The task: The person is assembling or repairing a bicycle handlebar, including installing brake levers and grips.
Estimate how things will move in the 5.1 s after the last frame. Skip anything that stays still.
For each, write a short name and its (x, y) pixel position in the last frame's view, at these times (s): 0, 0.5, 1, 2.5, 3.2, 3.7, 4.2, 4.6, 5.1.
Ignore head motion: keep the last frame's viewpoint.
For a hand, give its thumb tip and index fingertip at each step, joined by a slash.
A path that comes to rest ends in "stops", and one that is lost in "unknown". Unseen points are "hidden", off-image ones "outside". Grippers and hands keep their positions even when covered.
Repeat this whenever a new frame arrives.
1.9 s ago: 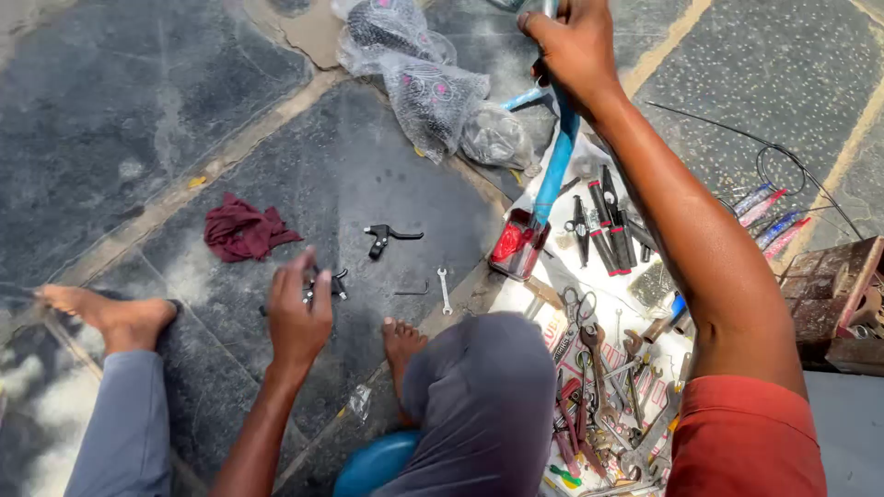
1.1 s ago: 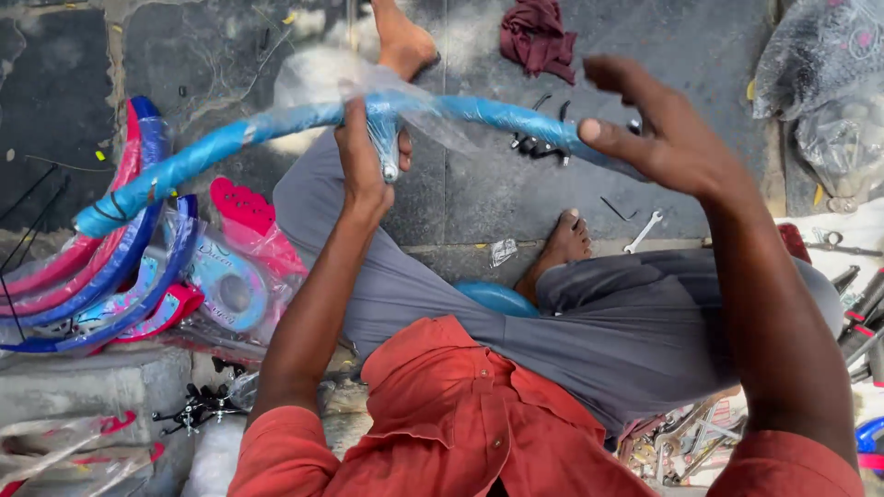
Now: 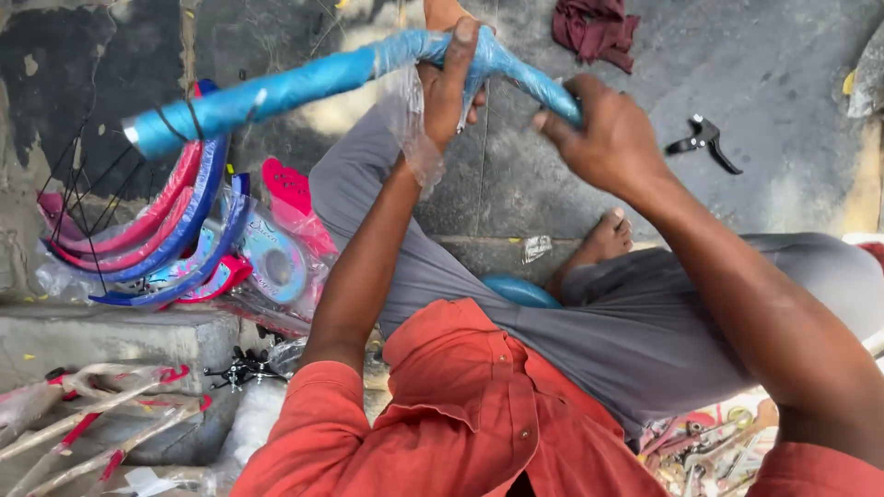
blue plastic-wrapped bicycle handlebar: (467, 50) (492, 24) (517, 32) hidden (502, 45) (476, 74) (487, 28) (492, 32) (469, 105)
left hand: (463, 38)/(483, 45) (390, 78)/(398, 79) (310, 156)/(316, 160) (340, 194)/(342, 190) (333, 177)/(298, 173) (402, 224)/(355, 215) (386, 162)/(361, 95) (365, 64)/(362, 52) (403, 148)/(381, 129)
right hand: (526, 141)/(566, 93) (548, 88)/(574, 75) (587, 84)/(608, 70) unknown

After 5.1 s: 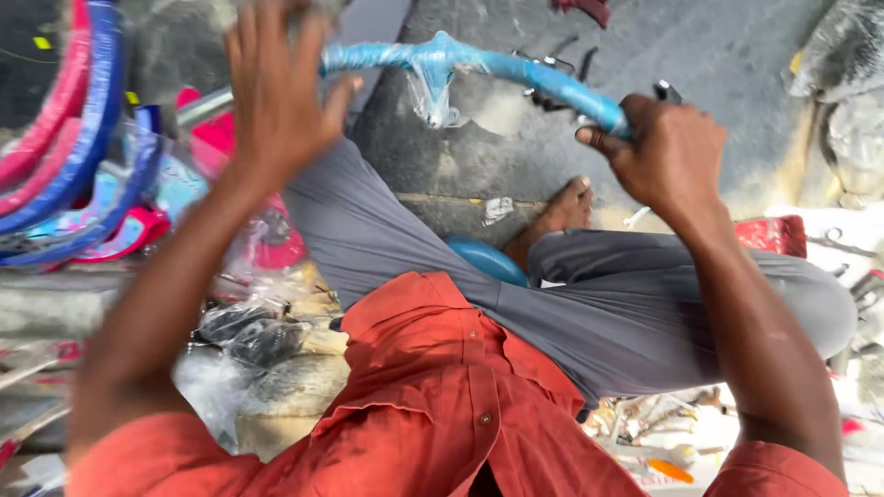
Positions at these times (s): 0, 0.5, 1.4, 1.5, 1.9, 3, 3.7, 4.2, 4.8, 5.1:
blue plastic-wrapped bicycle handlebar: (439, 58) (407, 65) (446, 129) (460, 119) (420, 154) (423, 123) (520, 49) (710, 99) (470, 46) (485, 50)
left hand: (359, 109)/(331, 83) (407, 56)/(410, 58) (420, 96)/(415, 105) (420, 94)/(417, 105) (401, 139)/(396, 132) (436, 106)/(426, 109) (373, 64)/(372, 64) (459, 149)/(458, 155) (402, 65)/(381, 21) (464, 39)/(485, 52)
right hand: (579, 139)/(628, 140) (583, 162)/(603, 153) (582, 87)/(600, 95) (608, 106)/(628, 89) (574, 261)/(580, 255) (530, 179)/(556, 161) (600, 143)/(630, 156) (648, 102)/(664, 130) (583, 153)/(606, 157) (598, 125)/(645, 75)

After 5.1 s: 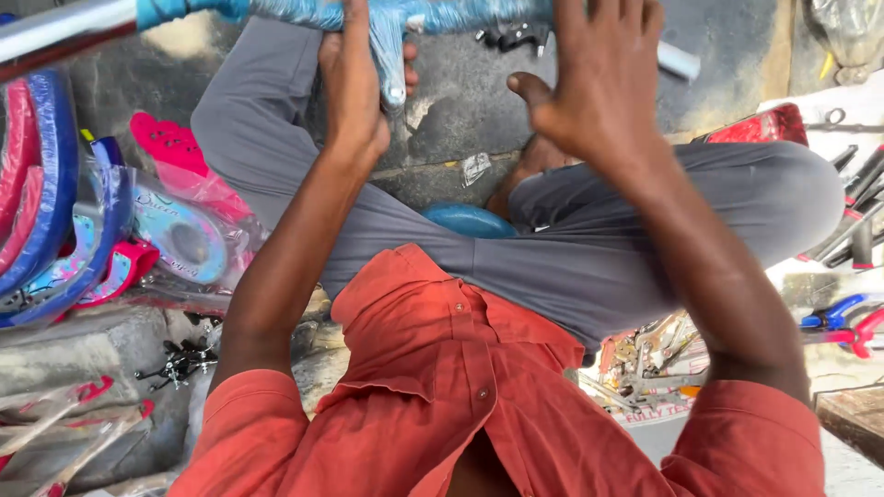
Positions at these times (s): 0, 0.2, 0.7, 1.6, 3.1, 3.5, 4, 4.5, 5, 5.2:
blue plastic-wrapped bicycle handlebar: (387, 17) outside outside (720, 13) (690, 18) (677, 25) (685, 40) (675, 39) (657, 35) (658, 39)
left hand: (357, 10)/(392, 19) outside (365, 23)/outside (477, 88)/(487, 63) (458, 134)/(454, 105) (462, 112)/(458, 107) (477, 122)/(474, 113) (461, 129)/(459, 116) (465, 150)/(474, 128) (446, 144)/(450, 118)
right hand: (512, 74)/(546, 9) (458, 79)/(476, 29) outside (649, 2)/outside (629, 13)/outside (611, 18)/(630, 5) (613, 26)/(631, 20) (607, 31)/(610, 31) (587, 25)/(594, 25) (586, 33)/(594, 29)

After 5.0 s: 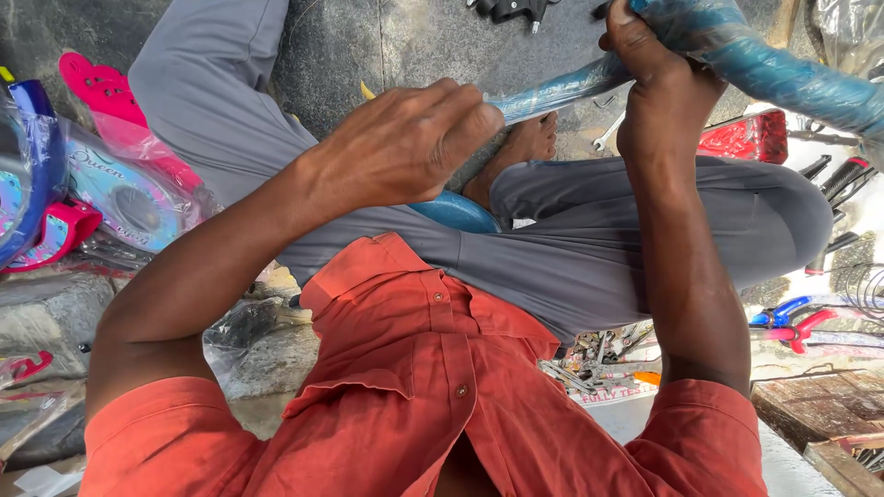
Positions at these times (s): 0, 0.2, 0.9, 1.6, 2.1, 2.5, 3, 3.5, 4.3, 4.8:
blue plastic-wrapped bicycle handlebar: (698, 30) (697, 34) (686, 41) outside (708, 42) (573, 105) (705, 16) (663, 44) (710, 74) (707, 84)
left hand: (468, 141)/(482, 119) (445, 130)/(453, 104) (444, 96)/(444, 100) (544, 163)/(567, 157) (501, 208)/(477, 171) (520, 132)/(495, 130) (436, 24)/(413, 50) (548, 97)/(523, 56) (519, 53)/(509, 44) outside
right hand: (618, 8)/(623, 9) (616, 18)/(624, 14) (609, 49)/(641, 20) outside outside/(665, 41) unknown

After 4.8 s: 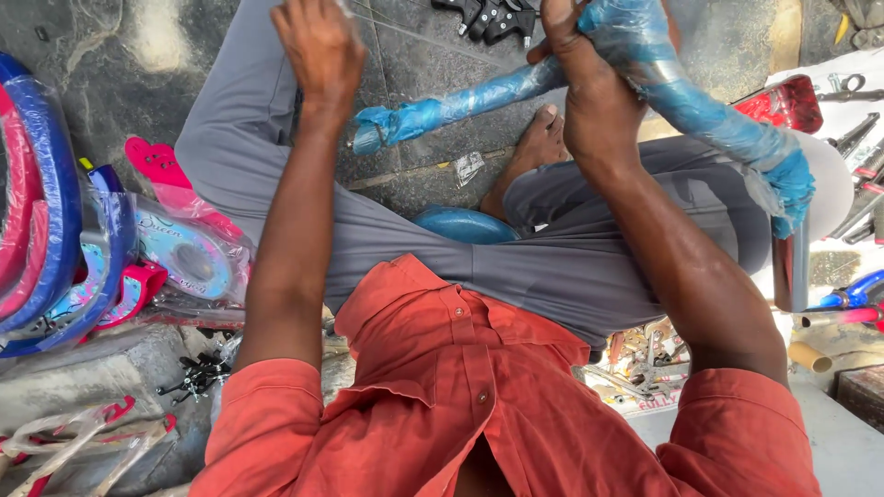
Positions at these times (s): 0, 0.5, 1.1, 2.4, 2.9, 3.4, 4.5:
blue plastic-wrapped bicycle handlebar: (633, 39) (747, 12) (739, 10) (723, 74) (796, 30) (710, 33) (744, 23)
right hand: (555, 12)/(556, 14) outside outside (705, 7)/outside outside outside outside/(675, 5)

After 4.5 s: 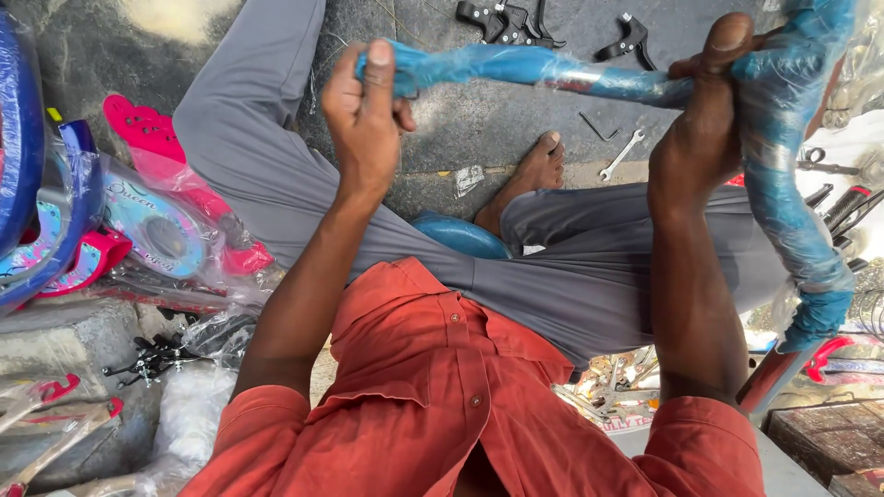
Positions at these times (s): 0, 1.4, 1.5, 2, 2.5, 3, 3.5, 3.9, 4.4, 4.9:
blue plastic-wrapped bicycle handlebar: (773, 80) (707, 85) (694, 88) (590, 114) (653, 96) (748, 86) (747, 80) (753, 76) (682, 88) (671, 106)
left hand: (379, 50)/(401, 77) (384, 22)/(372, 32) (511, 110)/(476, 88) (486, 62)/(478, 56) (499, 114)/(493, 143) (534, 202)/(526, 156) (576, 208)/(597, 192) (552, 164)/(553, 125) (583, 135)/(585, 137) (549, 139)/(563, 88)
right hand: (721, 50)/(712, 54) (643, 48)/(681, 37) (631, 49)/(677, 38) (529, 113)/(559, 85) (586, 86)/(585, 81) (688, 34)/(674, 33) (688, 31)/(662, 48) (710, 38)/(691, 50) (625, 77)/(629, 49) (613, 76)/(609, 75)

